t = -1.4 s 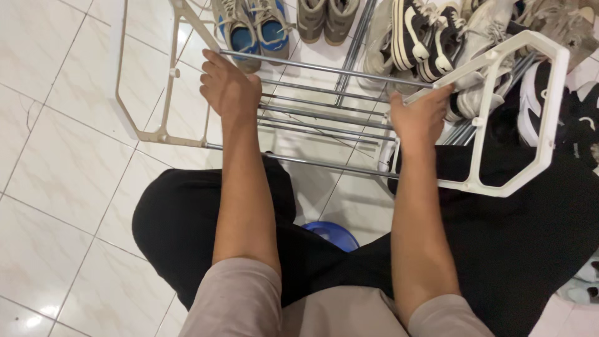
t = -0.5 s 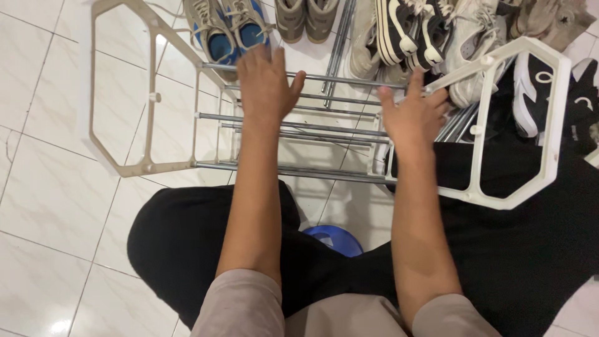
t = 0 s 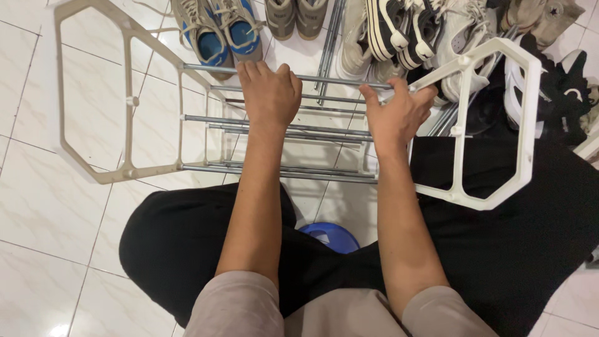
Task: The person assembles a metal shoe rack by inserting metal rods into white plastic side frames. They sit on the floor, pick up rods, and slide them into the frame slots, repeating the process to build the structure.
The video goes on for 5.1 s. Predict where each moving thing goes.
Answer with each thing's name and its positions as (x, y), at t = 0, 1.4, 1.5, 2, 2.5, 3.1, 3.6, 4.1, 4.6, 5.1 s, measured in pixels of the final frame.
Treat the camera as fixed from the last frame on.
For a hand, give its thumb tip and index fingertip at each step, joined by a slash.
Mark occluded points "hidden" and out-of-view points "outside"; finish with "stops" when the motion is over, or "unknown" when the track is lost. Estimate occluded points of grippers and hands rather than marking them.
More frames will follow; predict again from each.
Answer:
white plastic and metal shoe rack: (292, 131) (268, 131) (268, 131) (268, 131) (268, 131) (268, 131) (268, 131) (289, 164) (253, 165) (297, 164)
chrome metal rod: (332, 47) (332, 47) (332, 47) (332, 47) (332, 47) (333, 36) (308, 50) (315, 18) (384, 62) (346, 86)
left hand: (291, 71)/(281, 77) (270, 52)/(269, 52) (271, 67)/(271, 67) (297, 56)/(296, 55) (290, 73)/(291, 71) (283, 70)/(283, 69) (267, 58)/(266, 58) (270, 91)/(262, 75) (278, 101)/(254, 65) (271, 103)/(253, 110)
right hand: (363, 90)/(391, 82) (333, 69)/(324, 56) (334, 68)/(322, 56) (314, 77)/(317, 71) (313, 87)/(316, 80) (319, 98)/(317, 98) (295, 85)/(294, 71) outside (447, 43)/(448, 29) (378, 69)/(446, 52)

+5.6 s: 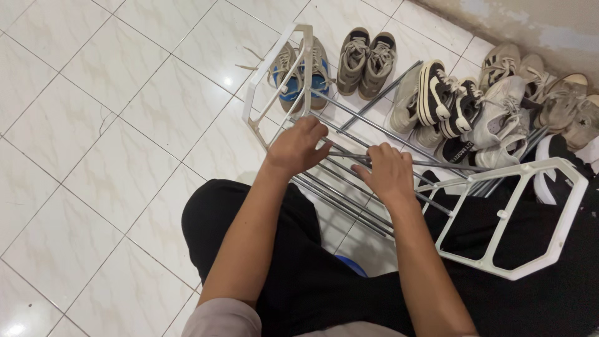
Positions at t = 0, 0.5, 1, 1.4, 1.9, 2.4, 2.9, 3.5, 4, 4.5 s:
white plastic and metal shoe rack: (374, 178) (372, 157) (373, 153) (374, 149) (375, 150) (378, 149) (378, 150) (378, 150) (375, 154) (372, 151)
chrome metal rod: (395, 161) (392, 145) (365, 134) (368, 158) (367, 154) (389, 159) stops
left hand: (331, 144)/(324, 134) (263, 96)/(241, 79) (244, 106)/(256, 98) (268, 113)/(260, 95) (271, 114)/(262, 94) (275, 116)/(267, 104) (278, 113)/(268, 105) (275, 112)/(267, 103) (285, 118)/(266, 106) (271, 110)/(264, 102)
right hand: (354, 169)/(370, 158) (368, 150)/(367, 144) (351, 139)/(358, 129) (344, 151)/(330, 132) (335, 148)/(328, 130) (319, 138)/(327, 133) (301, 128)/(317, 135) (292, 132)/(305, 127) (295, 118)/(303, 133) (287, 121)/(303, 126)

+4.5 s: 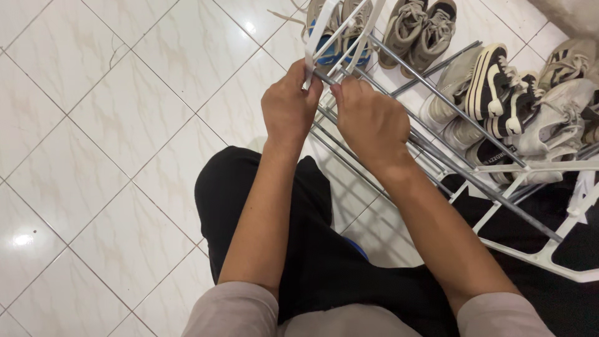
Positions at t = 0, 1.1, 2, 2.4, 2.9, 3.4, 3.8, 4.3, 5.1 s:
chrome metal rod: (436, 155) (424, 155) (423, 160) (421, 148) (421, 152) (420, 154) (417, 160) (415, 154) (421, 156)
right hand: (333, 91)/(349, 99) (336, 84)/(347, 104) (346, 98)/(363, 113) (351, 88)/(360, 114) (331, 94)/(348, 98) (335, 90)/(346, 98) (342, 101)/(358, 116) (344, 94)/(354, 115) (345, 92)/(355, 112)

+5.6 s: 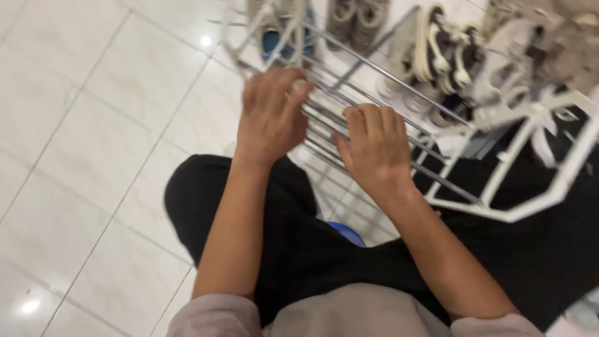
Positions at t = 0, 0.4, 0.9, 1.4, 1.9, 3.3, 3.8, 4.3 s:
white plastic and metal shoe rack: (365, 117) (369, 112) (357, 110) (359, 102) (359, 100) (381, 101) stops
chrome metal rod: (360, 133) (359, 104) (350, 105) (353, 109) (354, 100) (376, 102) (372, 104) (366, 113)
left hand: (291, 103)/(311, 81) (350, 102)/(348, 104) (369, 120)/(341, 100) (368, 122)/(332, 107) (370, 112)/(329, 97) (513, 160)/(516, 145) (509, 162)/(505, 148) (501, 171)/(494, 162)
right hand: (335, 138)/(346, 111) (365, 112)/(371, 103) (461, 203)/(492, 216) (481, 159)/(483, 151) (494, 149)/(490, 142) (525, 157)/(514, 147) (517, 158)/(507, 150) (504, 165)/(503, 157)

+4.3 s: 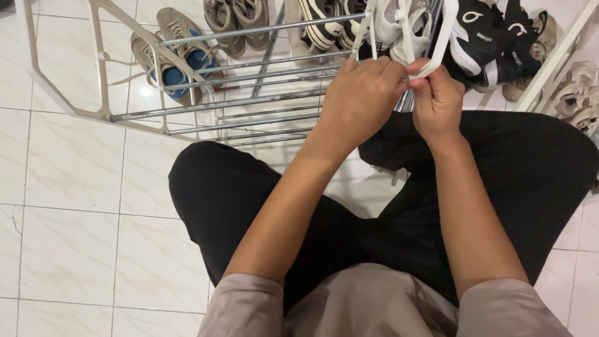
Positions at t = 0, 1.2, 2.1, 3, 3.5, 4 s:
white plastic and metal shoe rack: (270, 82) (271, 84) (272, 87) (275, 85) (276, 93) (271, 93)
chrome metal rod: (262, 99) (268, 101) (270, 100) (273, 104) (278, 109) (275, 109)
left hand: (408, 85)/(398, 79) (410, 75)/(408, 76) (369, 91)/(342, 88) (369, 95)/(346, 92) (296, 103)/(262, 90) (298, 99)/(274, 104)
right hand: (412, 76)/(411, 69) (411, 83)/(414, 66) (387, 66)/(401, 70) (373, 76)/(407, 68) (381, 71)/(404, 79) (377, 71)/(398, 79)

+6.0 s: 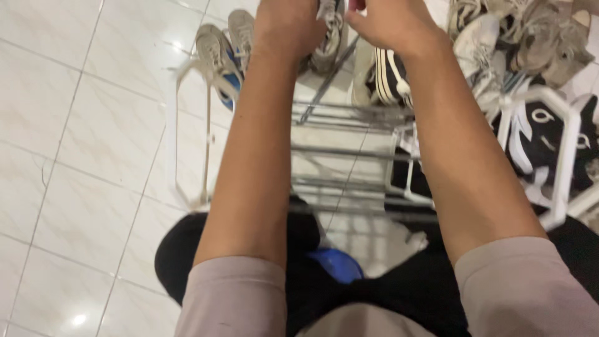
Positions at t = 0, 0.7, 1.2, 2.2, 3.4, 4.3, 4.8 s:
white plastic and metal shoe rack: (342, 159) (342, 159) (342, 159) (342, 159) (342, 159) (356, 147) (332, 136)
chrome metal rod: (351, 212) (351, 212) (351, 212) (351, 212) (351, 212) (359, 166) (331, 143)
chrome metal rod: (330, 77) (336, 80) (333, 87) (334, 92) (398, 36) (464, 121) (400, 193)
right hand: (346, 18)/(357, 10) (347, 83)/(340, 84) (340, 94)/(336, 94) (335, 107)/(330, 106) (370, 61)/(369, 64) (475, 14)/(463, 8) (370, 204)/(377, 191)

